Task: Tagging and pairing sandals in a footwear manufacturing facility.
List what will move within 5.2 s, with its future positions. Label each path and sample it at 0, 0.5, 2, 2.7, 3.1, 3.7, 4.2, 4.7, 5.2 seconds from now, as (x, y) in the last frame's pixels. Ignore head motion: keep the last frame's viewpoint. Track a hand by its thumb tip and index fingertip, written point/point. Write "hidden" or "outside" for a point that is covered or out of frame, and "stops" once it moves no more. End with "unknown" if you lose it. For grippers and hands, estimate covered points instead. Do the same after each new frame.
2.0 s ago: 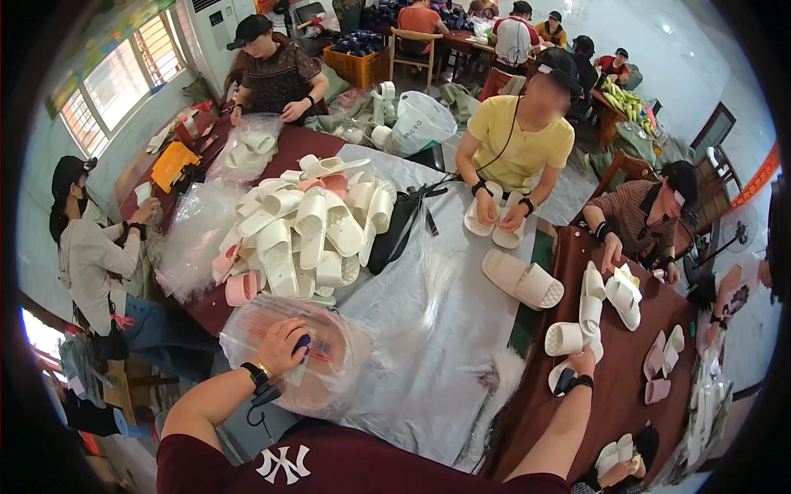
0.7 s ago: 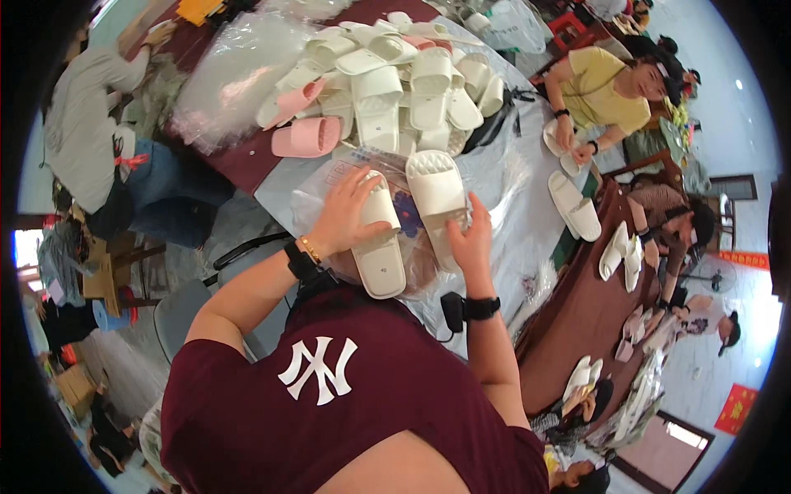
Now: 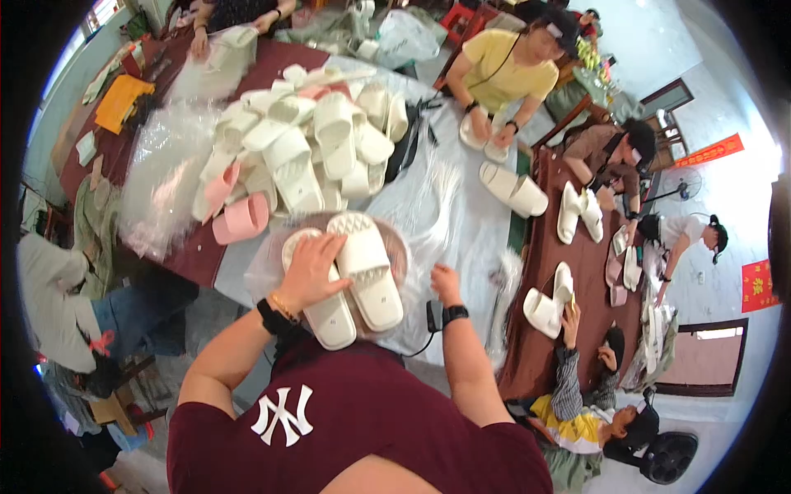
white slide sandal (left foot): (321, 294) (323, 278) stops
thin clear plastic tag string: hidden hidden (495, 277) (359, 291) (347, 347) (353, 341) (349, 288) (342, 278) (339, 260)
left hand: (351, 282)/(347, 235) (350, 271)/(359, 228) (361, 273)/(361, 234) (293, 243)/(303, 259) (316, 341)/(301, 356) (323, 343)/(310, 358) (322, 285)/(317, 305) (306, 277)/(298, 290) (301, 225)/(294, 227)
right hand: (436, 269)/(437, 262) (424, 261)/(426, 256) (502, 260)/(500, 261) (393, 304)/(392, 303) (379, 329)/(378, 329) (385, 315)/(385, 314) (382, 290)/(377, 281) (385, 297)/(380, 277) (385, 295)/(383, 274)

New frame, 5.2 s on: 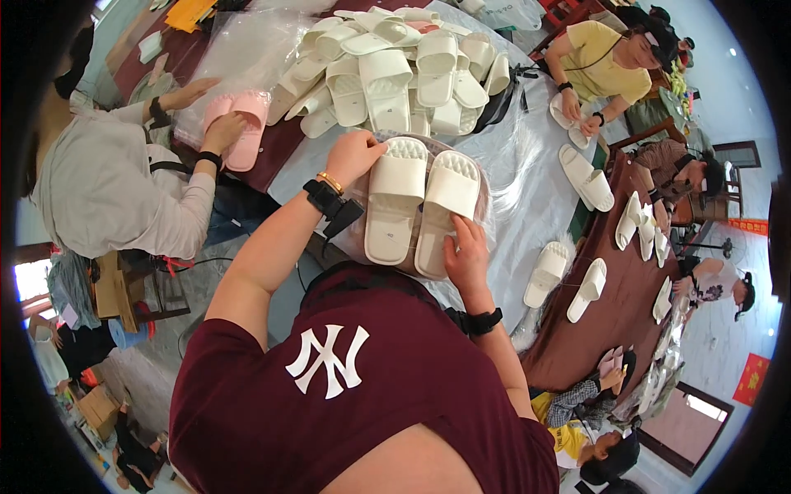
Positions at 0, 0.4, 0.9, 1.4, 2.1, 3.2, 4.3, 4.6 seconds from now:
thin clear plastic tag string: (414, 191) (417, 181) (461, 177) (465, 175) (456, 162) (449, 159) (450, 166) (449, 158)
left hand: (383, 147)/(373, 148) (389, 125)/(385, 125) (462, 159)/(459, 157) (465, 166)/(462, 163) (454, 155)/(453, 154) (444, 159)/(449, 153) (442, 166)/(447, 160) (441, 161)/(446, 150)
right hand: (451, 239)/(456, 217) (447, 240)/(455, 215) (439, 240)/(455, 211) (438, 240)/(453, 213) (455, 169)/(460, 161) stops

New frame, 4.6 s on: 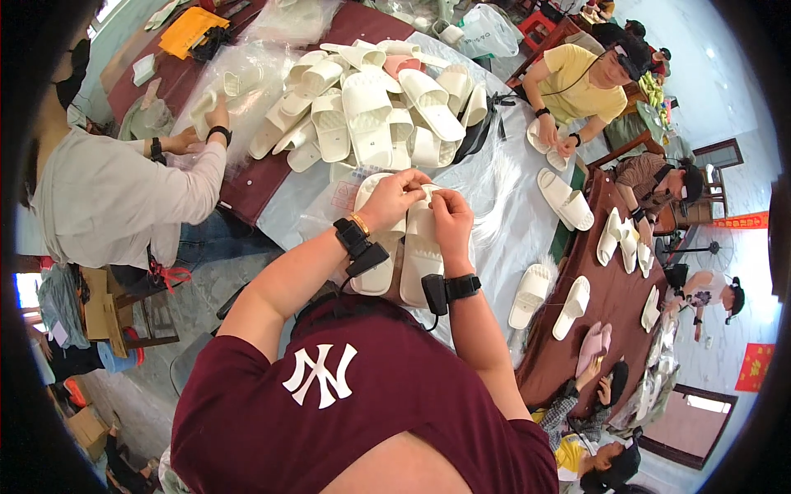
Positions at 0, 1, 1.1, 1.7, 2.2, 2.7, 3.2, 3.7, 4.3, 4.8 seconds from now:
white slide sandal (left foot): (374, 237) (374, 237) (374, 237) (374, 237) (374, 237) (374, 237) (374, 237) (371, 235) (376, 208) (369, 107)
white slide sandal (right foot): (421, 249) (421, 249) (421, 249) (421, 249) (421, 249) (421, 249) (421, 249) (422, 248) (416, 247) (395, 160)
left hand: (422, 194)/(426, 184) (424, 198)/(429, 185) (426, 200)/(432, 188) (420, 203)/(421, 201) (424, 203)/(423, 200) (424, 205)/(419, 200) (422, 207)/(413, 205) (407, 257)/(402, 228) (401, 240)/(405, 214) (371, 133)/(377, 113)
right hand: (436, 198)/(434, 196) (433, 200)/(431, 199) (433, 200)/(431, 199) (430, 202)/(430, 200) (432, 200)/(431, 200) (429, 201)/(431, 201) (451, 201)/(454, 193) (455, 218)/(454, 212) stops

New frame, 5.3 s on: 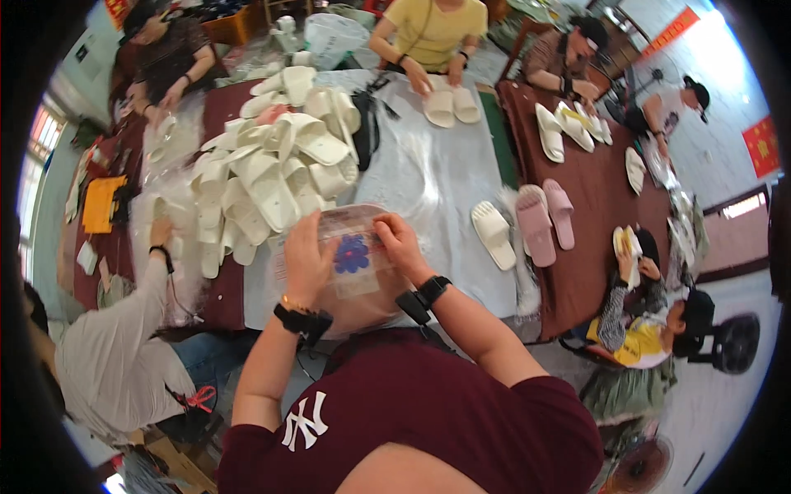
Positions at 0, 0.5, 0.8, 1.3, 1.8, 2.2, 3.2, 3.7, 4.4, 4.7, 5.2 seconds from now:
pink slide sandal (left foot): (535, 226) (535, 226) (536, 225) (532, 213) (510, 192) (394, 229) (319, 267) stops
pink slide sandal (right foot): (560, 214) (560, 214) (560, 214) (560, 211) (539, 174) (430, 194) (367, 250) stops
thin clear plastic tag string: hidden hidden hidden hidden hidden hidden hidden hidden (459, 232) (451, 242) (422, 264)
left hand: (335, 239)/(317, 210) (358, 273)/(347, 249) (354, 273)/(345, 249) (348, 273)/(339, 250) (351, 273)/(341, 248) (366, 267)/(347, 242) (327, 307)/(310, 299) (329, 310)/(309, 301) (320, 304)/(309, 292) (375, 284)/(370, 269) (422, 269)/(422, 261)
right hand: (380, 223)/(375, 222) (511, 222)/(517, 218) (535, 223)/(548, 225) (541, 203)/(539, 206) (537, 193)/(533, 188) (444, 216)/(427, 207) (416, 213)/(410, 204) (430, 241)/(434, 243) (460, 231)/(459, 224) (457, 240)/(451, 238) (431, 270)/(423, 267)

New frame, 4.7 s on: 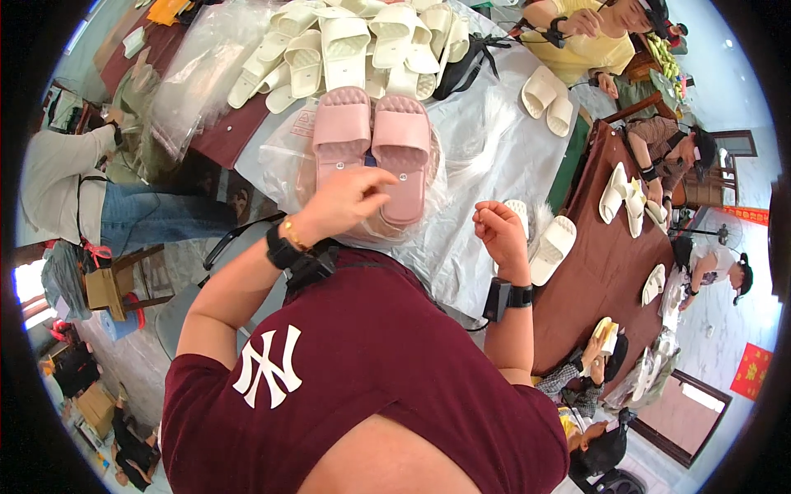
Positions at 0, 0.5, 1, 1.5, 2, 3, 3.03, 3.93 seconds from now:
pink slide sandal (left foot): (341, 142) (341, 142) (341, 142) (341, 142) (341, 142) (336, 147) (336, 147) (327, 154)
pink slide sandal (right foot): (400, 157) (400, 157) (400, 157) (400, 157) (400, 157) (386, 150) (386, 150) (370, 161)
thin clear plastic tag string: (476, 210) (439, 207) (419, 168) (396, 170) (372, 227) (370, 193) (368, 192) (369, 135)
left hand: (383, 194)/(388, 178) (436, 211)/(441, 205) (408, 164)/(416, 169) (339, 141)/(356, 150) (348, 182)/(345, 199) (338, 180)/(322, 160) (336, 182)/(320, 160) (307, 116)/(303, 113)
right hand: (482, 211)/(479, 206) (444, 218)/(438, 210) (523, 177)/(537, 163) (449, 184)/(443, 182) (400, 254)/(402, 251) (397, 221)/(401, 220) (397, 218)/(401, 218) (432, 138)/(432, 129)

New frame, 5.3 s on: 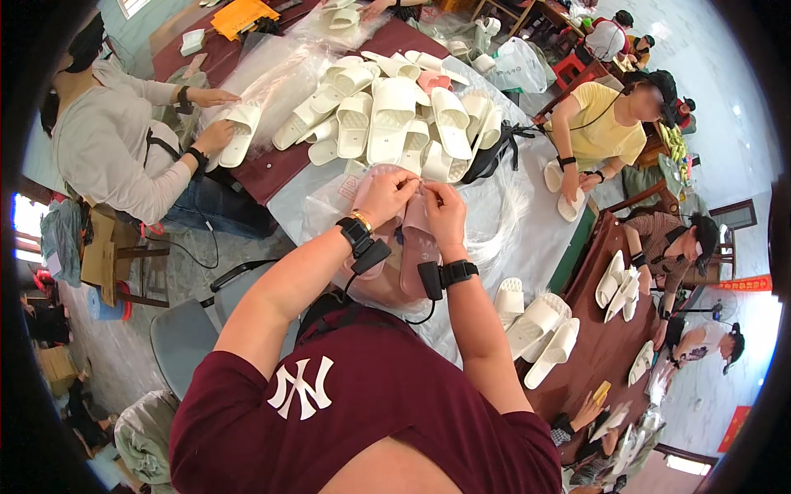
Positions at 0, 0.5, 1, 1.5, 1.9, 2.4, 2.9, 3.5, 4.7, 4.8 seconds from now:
pink slide sandal (left foot): (373, 220) (373, 220) (373, 220) (373, 220) (374, 214) (370, 204) (387, 97) (372, 101) stops
pink slide sandal (right foot): (420, 241) (420, 241) (420, 241) (420, 241) (420, 241) (410, 238) (413, 133) (407, 138) stops
white slide sandal (left foot): (533, 327) (533, 327) (533, 327) (533, 327) (533, 327) (533, 327) (533, 327) (537, 316) (384, 233) (385, 233)
white slide sandal (right foot): (552, 353) (552, 353) (552, 353) (552, 353) (552, 353) (552, 353) (552, 353) (559, 341) (441, 242) (441, 242)
left hand: (416, 183)/(417, 184) (414, 182)/(416, 182) (415, 187)/(416, 189) (419, 193)/(418, 192) (395, 219)/(390, 207) (388, 223)/(378, 222) (390, 122)/(383, 104) (352, 230)/(354, 218) (368, 228)/(357, 194) (368, 228)/(361, 194)
right hand: (428, 191)/(429, 187) (427, 193)/(426, 188) (426, 195)/(427, 193) (428, 194)/(426, 191) (469, 205)/(468, 197) (452, 226)/(453, 217) (524, 303)/(533, 302) (542, 331)/(550, 341) (462, 245)/(478, 229) (460, 246)/(476, 231)

